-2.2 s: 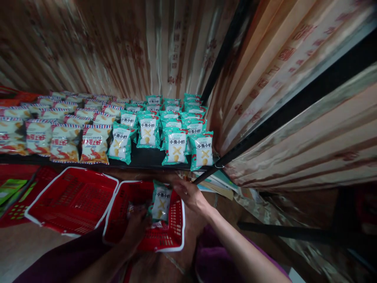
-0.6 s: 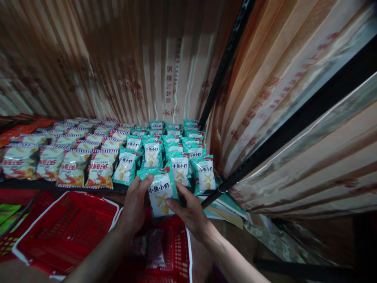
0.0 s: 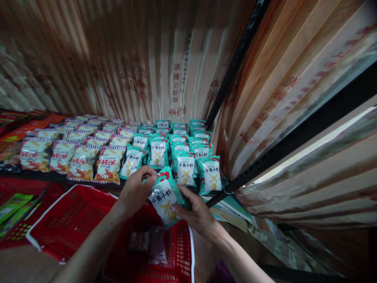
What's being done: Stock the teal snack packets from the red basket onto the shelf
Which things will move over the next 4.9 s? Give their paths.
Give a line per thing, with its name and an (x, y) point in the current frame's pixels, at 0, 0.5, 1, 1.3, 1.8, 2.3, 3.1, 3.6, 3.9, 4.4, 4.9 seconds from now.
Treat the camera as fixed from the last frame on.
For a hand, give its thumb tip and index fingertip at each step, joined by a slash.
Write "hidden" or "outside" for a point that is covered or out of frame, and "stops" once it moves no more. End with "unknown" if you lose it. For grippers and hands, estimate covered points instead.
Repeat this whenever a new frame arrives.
teal snack packet: (166, 198) (160, 192) (160, 194) (160, 198) (160, 196) (159, 190) (158, 189) (163, 189) (156, 188) (148, 194) (149, 178)
left hand: (159, 177)/(156, 178) (149, 167)/(144, 169) (149, 170)/(144, 171) (148, 171)/(145, 173) (149, 171)/(144, 172) (145, 169)/(139, 170) (144, 169)/(139, 171) (147, 170)/(148, 176) (146, 167)/(149, 174) (144, 168)/(140, 174) (131, 161)/(134, 163)
right hand: (172, 206)/(168, 187) (176, 196)/(173, 183) (172, 211)/(168, 190) (173, 213)/(168, 199) (173, 208)/(170, 193) (174, 200)/(174, 203) (176, 197)/(176, 193) (172, 206)/(174, 207) (169, 215)/(162, 222) (155, 219)/(151, 224) (170, 196)/(168, 193)

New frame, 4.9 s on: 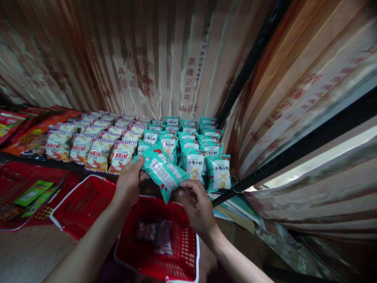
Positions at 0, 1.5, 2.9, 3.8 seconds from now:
teal snack packet: (161, 172) (166, 194) (162, 205) (176, 196)
left hand: (146, 155)/(148, 158) (166, 169)/(165, 168) (166, 173)/(162, 179) (169, 171)/(166, 167)
right hand: (181, 190)/(179, 187) (173, 200)/(171, 186) (175, 205)/(168, 203) (184, 186)/(176, 190)

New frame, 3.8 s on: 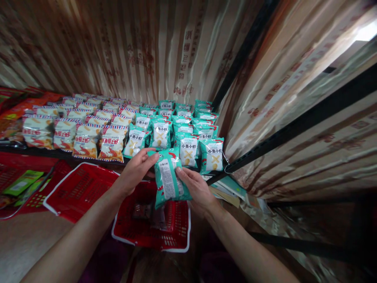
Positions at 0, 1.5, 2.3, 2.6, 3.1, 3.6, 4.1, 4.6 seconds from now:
teal snack packet: (169, 178) (171, 169) (161, 164) (163, 168) (152, 175) (155, 173) (162, 155) (162, 150)
left hand: (161, 154)/(158, 151) (166, 190)/(168, 176) (165, 190)/(168, 177) (145, 165)/(142, 159) (145, 154)/(146, 160) (144, 151)/(146, 159) (152, 155)/(151, 150) unknown
right hand: (177, 168)/(169, 173) (182, 166)/(180, 161) (172, 173)/(167, 160) (172, 171)/(167, 163) (164, 181)/(160, 170) (161, 189)/(163, 171) (164, 173)/(169, 158) (160, 174)/(160, 154)

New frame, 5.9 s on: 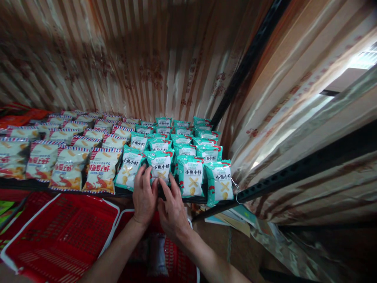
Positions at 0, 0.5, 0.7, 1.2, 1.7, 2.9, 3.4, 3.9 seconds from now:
left hand: (156, 179)/(150, 167) (157, 181)/(152, 164) (157, 181)/(155, 164) (158, 180)/(154, 163) (161, 180)/(155, 164) (161, 175)/(157, 159) (160, 176)/(157, 160) (160, 175)/(161, 161)
right hand: (163, 201)/(160, 180) (164, 203)/(159, 179) (163, 204)/(160, 178) (163, 202)/(162, 177) (177, 141)/(172, 131) (165, 125)/(167, 122) (156, 125)/(156, 126) (159, 127)/(160, 129)

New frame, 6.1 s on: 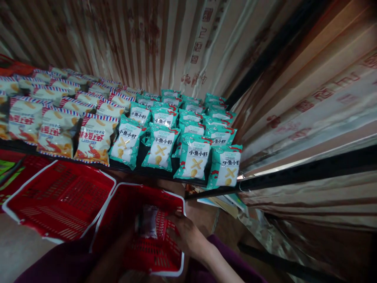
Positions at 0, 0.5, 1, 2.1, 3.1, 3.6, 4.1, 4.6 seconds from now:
teal snack packet: (138, 223) (145, 224) (153, 234) (158, 250) (159, 201) (164, 236) (149, 219) (140, 225)
right hand: (172, 231)/(165, 225) (169, 223)/(163, 220) (158, 262)/(163, 207) (168, 256)/(163, 219) (171, 190)/(166, 179) (175, 216)/(167, 200) (161, 239)/(161, 203) (154, 243)/(154, 230)

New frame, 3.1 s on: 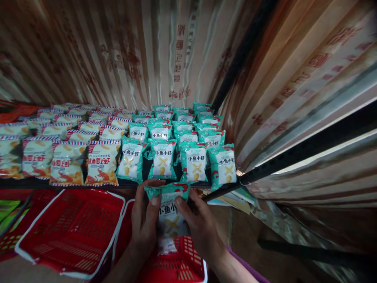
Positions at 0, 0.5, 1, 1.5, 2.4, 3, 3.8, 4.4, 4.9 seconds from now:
teal snack packet: (170, 209) (180, 240) (165, 228) (157, 233) (163, 230) (164, 234) (161, 243) (173, 223) (177, 225)
left hand: (156, 195)/(158, 186) (166, 207)/(166, 219) (142, 198)/(147, 211) (130, 195)/(135, 211) (136, 196)/(140, 210) (138, 195)/(143, 195) (146, 196)/(145, 203) (136, 202)/(142, 209) (145, 205)/(148, 200)
right hand: (178, 198)/(172, 189) (186, 221)/(177, 209) (178, 245)/(172, 213) (172, 250)/(171, 238) (189, 234)/(192, 233) (190, 231)/(195, 235) (189, 240)/(197, 246) (198, 222)/(201, 225) (200, 218)/(201, 218)

